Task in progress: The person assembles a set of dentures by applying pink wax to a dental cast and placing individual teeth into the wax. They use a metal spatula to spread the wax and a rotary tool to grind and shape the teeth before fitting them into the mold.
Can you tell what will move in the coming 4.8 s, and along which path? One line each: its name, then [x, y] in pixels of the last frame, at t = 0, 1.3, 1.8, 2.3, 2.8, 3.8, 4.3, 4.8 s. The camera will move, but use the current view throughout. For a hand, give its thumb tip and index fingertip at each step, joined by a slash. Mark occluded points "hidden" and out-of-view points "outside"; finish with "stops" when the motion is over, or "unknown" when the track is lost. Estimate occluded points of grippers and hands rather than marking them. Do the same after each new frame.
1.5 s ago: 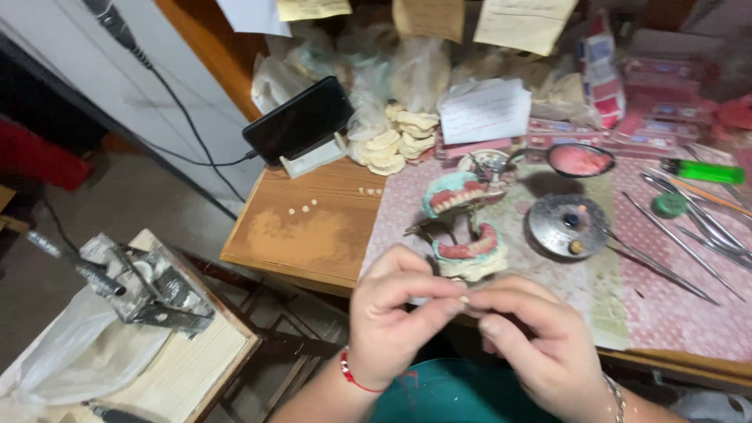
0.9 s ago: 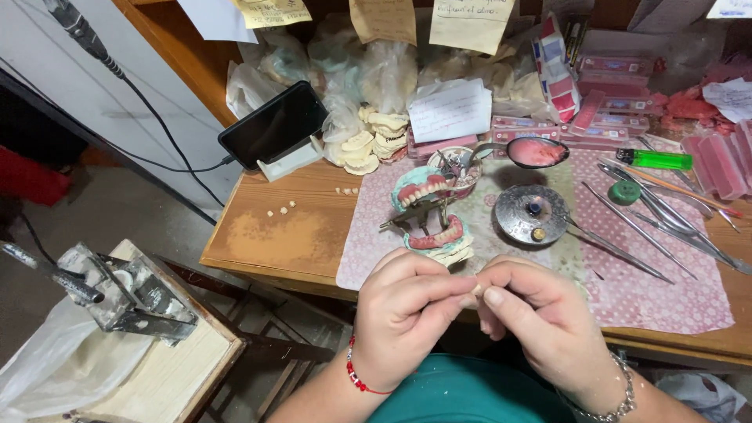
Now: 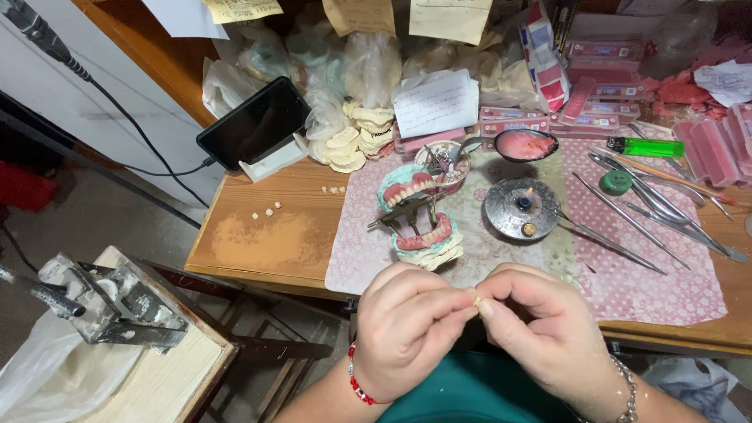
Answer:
small ivory denture tooth: [478, 302] [389, 406] hidden hidden hidden outside outside outside
dark rotary grinding handpiece: outside outside outside outside outside outside [184, 418] [188, 408]
left hand: [471, 304]/[472, 295] [379, 399]/[382, 399] outside outside outside outside outside outside
right hand: [479, 303]/[471, 312] [490, 287]/[482, 282] [296, 398]/[299, 401] outside outside outside outside outside/[208, 410]

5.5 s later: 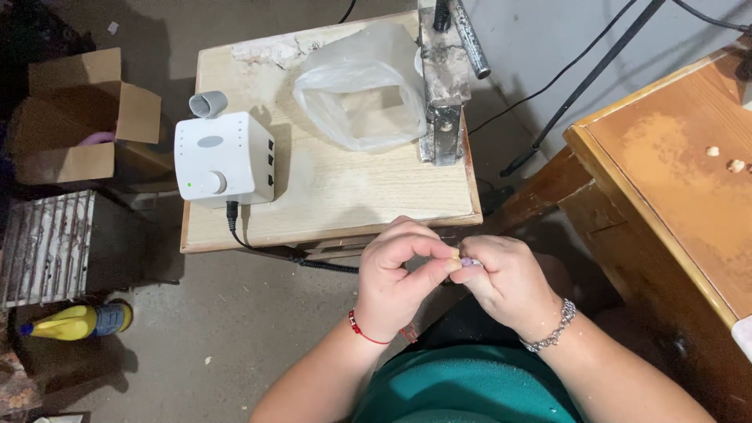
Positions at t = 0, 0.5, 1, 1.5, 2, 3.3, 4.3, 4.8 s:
small ivory denture tooth: [455, 255] [457, 260] [456, 262] [459, 265] [465, 262] [465, 272] [472, 273] [473, 271]
left hand: [459, 259]/[451, 254] [461, 260]/[452, 256] [459, 260]/[453, 257] [463, 265]/[455, 260] [470, 263]/[461, 257] [468, 267]/[461, 266] [475, 271]/[470, 268] [473, 266]/[469, 264]
right hand: [456, 261]/[471, 274] [453, 258]/[470, 272] [449, 263]/[471, 273] [454, 266]/[468, 281] [460, 259]/[470, 279] [457, 266]/[474, 274] [467, 262]/[481, 282] [468, 259]/[484, 284]

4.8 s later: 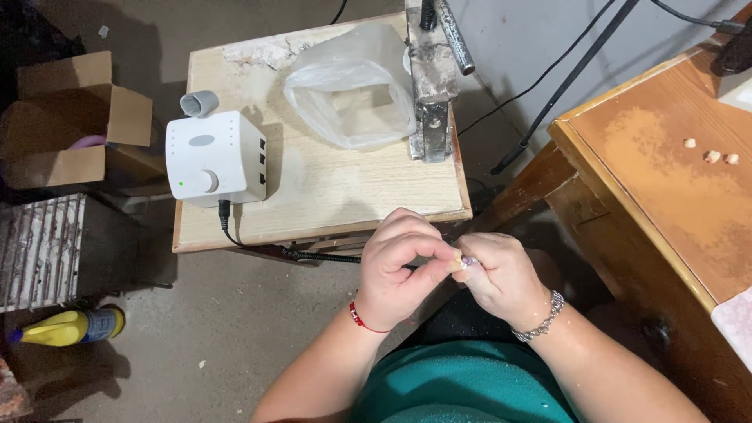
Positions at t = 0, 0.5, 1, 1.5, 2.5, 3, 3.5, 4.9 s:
small ivory denture tooth: [461, 262] [447, 250] [451, 255] [453, 250] hidden hidden hidden outside
dark rotary grinding handpiece: [475, 262] [498, 257] [494, 255] [491, 255] [342, 209] [322, 171] hidden hidden
left hand: [461, 258]/[456, 255] [442, 250]/[447, 248] [446, 256]/[453, 255] [447, 260]/[449, 255] [257, 206]/[267, 201] [258, 198]/[266, 196] [431, 207]/[406, 216] outside
right hand: [456, 252]/[473, 277] [460, 253]/[451, 257] [457, 257]/[453, 259] [457, 255]/[456, 261] [338, 228]/[345, 207] [319, 197]/[308, 179] outside outside

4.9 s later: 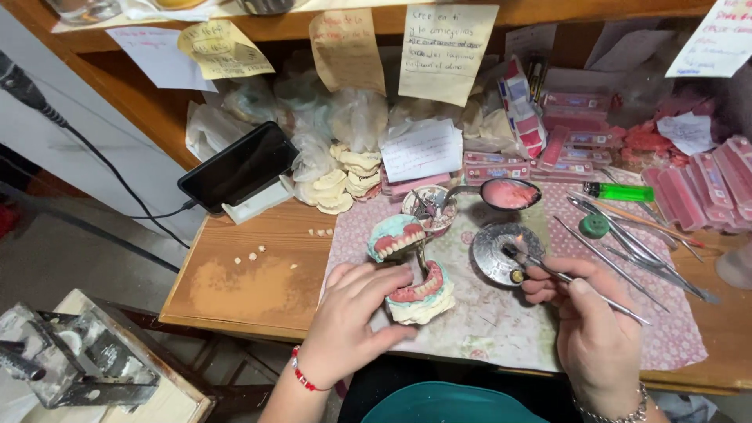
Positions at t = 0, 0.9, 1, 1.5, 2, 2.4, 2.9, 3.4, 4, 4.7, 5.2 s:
metal wax spatula: [580, 287] [566, 275] [565, 274] [568, 275] [576, 277] [575, 278] [575, 278] [574, 278] [571, 277] [499, 325] [489, 325]
left hand: [418, 334]/[411, 278] [437, 330]/[406, 283] [438, 329]/[411, 275] [443, 325]/[419, 279] stops
right hand: [573, 281]/[550, 263] [588, 276]/[569, 265] [588, 278]/[567, 265] [585, 282]/[565, 267] [591, 284]/[565, 270] [590, 284]/[566, 271] [593, 284]/[566, 274] [593, 282]/[565, 275] [593, 282]/[565, 273] [526, 351]/[496, 326] [512, 344]/[484, 323]

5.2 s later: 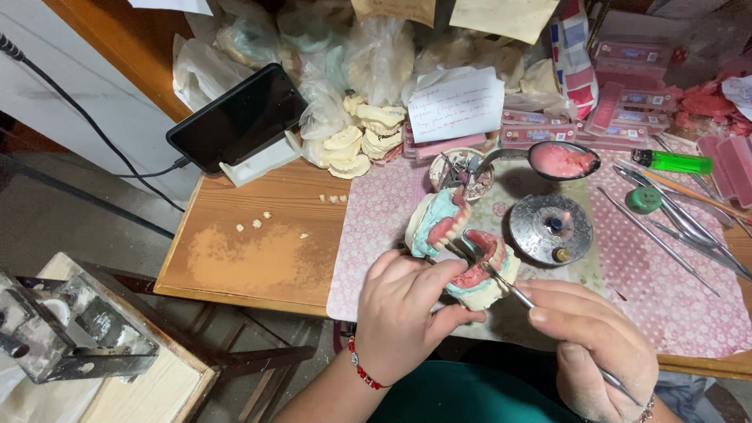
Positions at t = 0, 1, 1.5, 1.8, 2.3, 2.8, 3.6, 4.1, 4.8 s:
metal wax spatula: [557, 330] [562, 337] [559, 340] [582, 344] [692, 204] [703, 216] [651, 259] [615, 326] [596, 323]
left hand: [487, 317]/[457, 268] [491, 319]/[460, 272] [491, 318]/[461, 272] [489, 319]/[460, 268] [487, 319]/[458, 279] [464, 321]/[444, 281] [486, 317]/[456, 265] stops
right hand: [570, 347]/[532, 318] [571, 344]/[535, 325] [567, 347]/[533, 328] [593, 360]/[552, 329] [674, 197]/[649, 186] [681, 213]/[659, 195] [647, 250]/[627, 245] [622, 331]/[588, 306] [593, 325]/[560, 304]

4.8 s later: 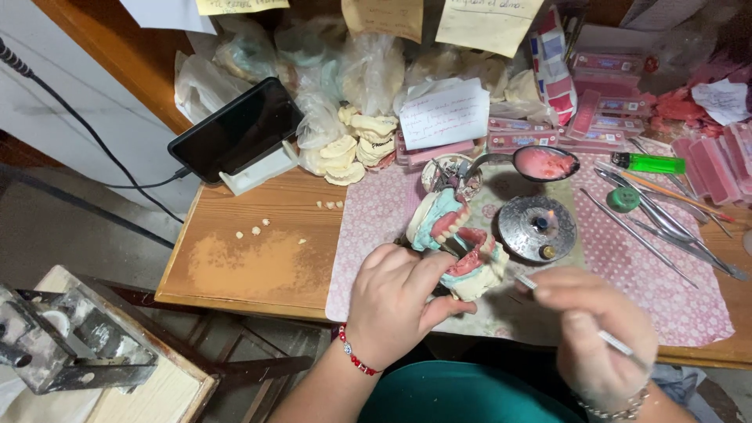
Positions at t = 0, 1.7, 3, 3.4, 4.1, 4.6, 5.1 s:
small ivory denture tooth: [302, 241] [302, 241] [460, 352] [428, 313] hidden hidden [416, 278]
metal wax spatula: [575, 311] [632, 266] stops
hinged dental cast with pink wax dentures: [456, 243] [430, 246] stops
left hand: [480, 311]/[448, 264] [280, 249]/[287, 242] [472, 370]/[460, 352] [432, 329]/[427, 319] [419, 280]/[424, 274] [424, 275]/[408, 279] [416, 277]/[423, 272]
right hand: [575, 316]/[544, 298] [597, 250]/[588, 245] [463, 353]/[455, 360] [484, 323]/[485, 341] [465, 289]/[457, 238] [454, 292]/[456, 238] [452, 294]/[455, 240]

